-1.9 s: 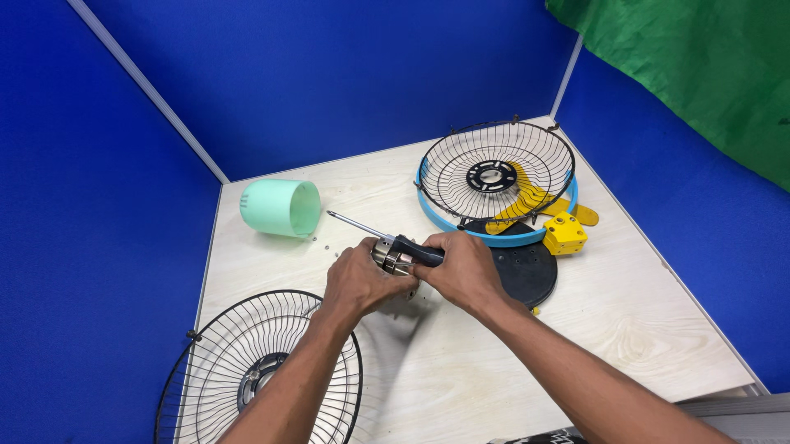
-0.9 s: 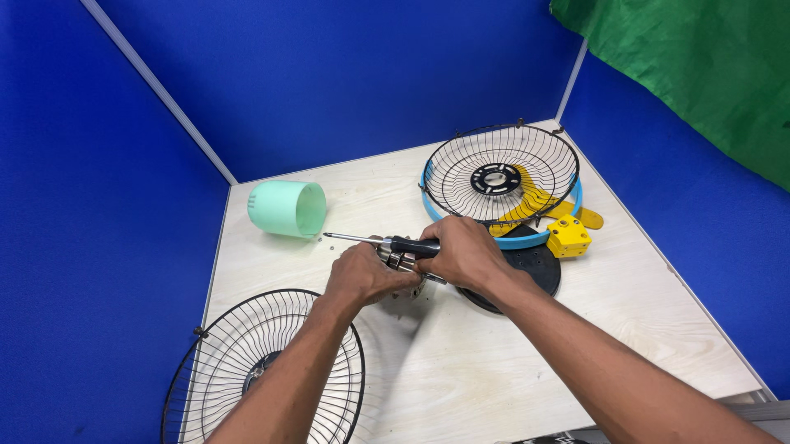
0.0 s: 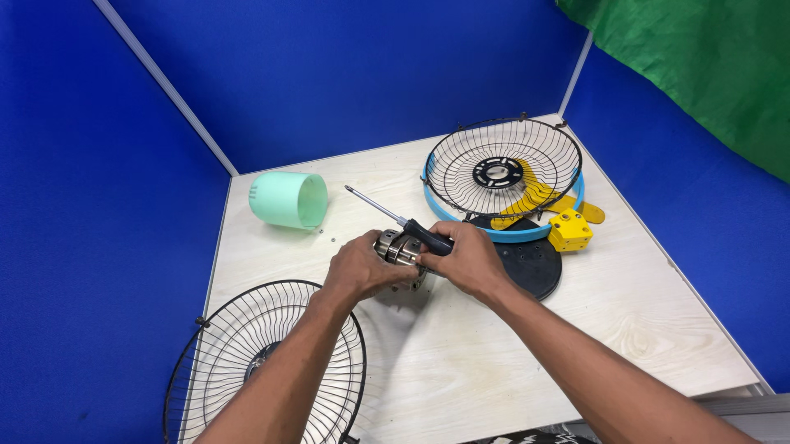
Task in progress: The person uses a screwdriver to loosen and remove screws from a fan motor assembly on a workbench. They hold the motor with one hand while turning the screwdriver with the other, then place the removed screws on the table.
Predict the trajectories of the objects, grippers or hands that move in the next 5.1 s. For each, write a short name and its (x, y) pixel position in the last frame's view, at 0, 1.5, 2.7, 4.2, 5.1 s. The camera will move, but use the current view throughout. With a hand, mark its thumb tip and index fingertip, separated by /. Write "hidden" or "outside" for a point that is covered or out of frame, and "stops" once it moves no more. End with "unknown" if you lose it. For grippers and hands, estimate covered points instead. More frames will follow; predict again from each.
black-handled screwdriver: (404, 223) (458, 262) (476, 273) stops
left hand: (414, 279)/(382, 245) (405, 261)/(377, 258) (430, 260)/(398, 261) (344, 253)/(339, 248) (392, 234)/(389, 233)
right hand: (421, 262)/(429, 256) (476, 283)/(474, 264) (493, 308)/(495, 283) stops

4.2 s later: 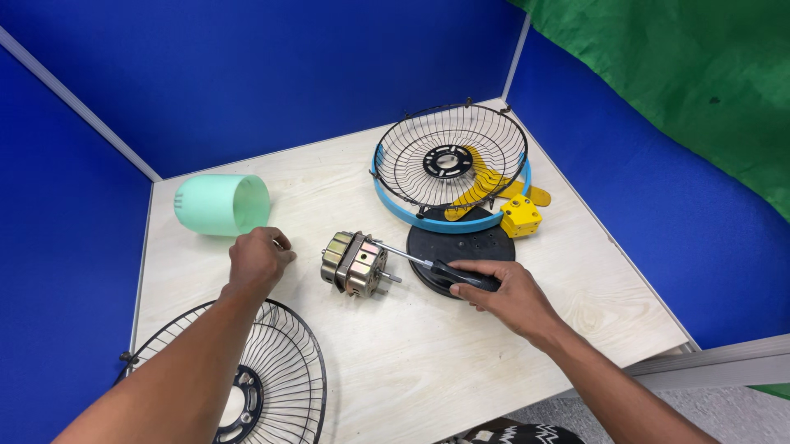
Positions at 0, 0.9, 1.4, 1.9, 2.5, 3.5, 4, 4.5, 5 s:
left hand: (293, 257)/(287, 251) (343, 232)/(339, 231) (344, 234)/(340, 234) (345, 231)/(343, 228) (345, 231)/(338, 229) (344, 229)/(330, 235) (342, 229)/(332, 235) (340, 232)/(325, 237) (339, 233)/(331, 232)

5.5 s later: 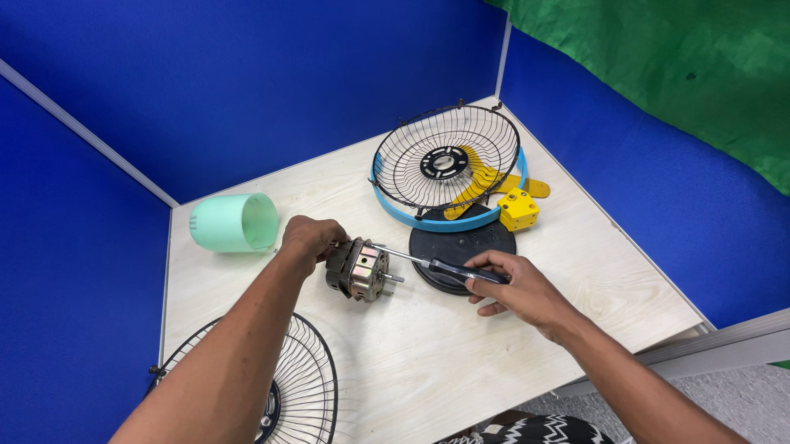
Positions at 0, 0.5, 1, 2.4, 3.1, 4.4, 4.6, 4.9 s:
black-handled screwdriver: (434, 265) (436, 264) (435, 257) (435, 252) (434, 247) stops
right hand: (467, 285)/(467, 274) (471, 271)/(470, 277) (477, 261)/(477, 277) (488, 236)/(488, 277) (486, 233)/(490, 250) (497, 231)/(498, 269) (498, 241)/(487, 251) (497, 229)/(504, 254)

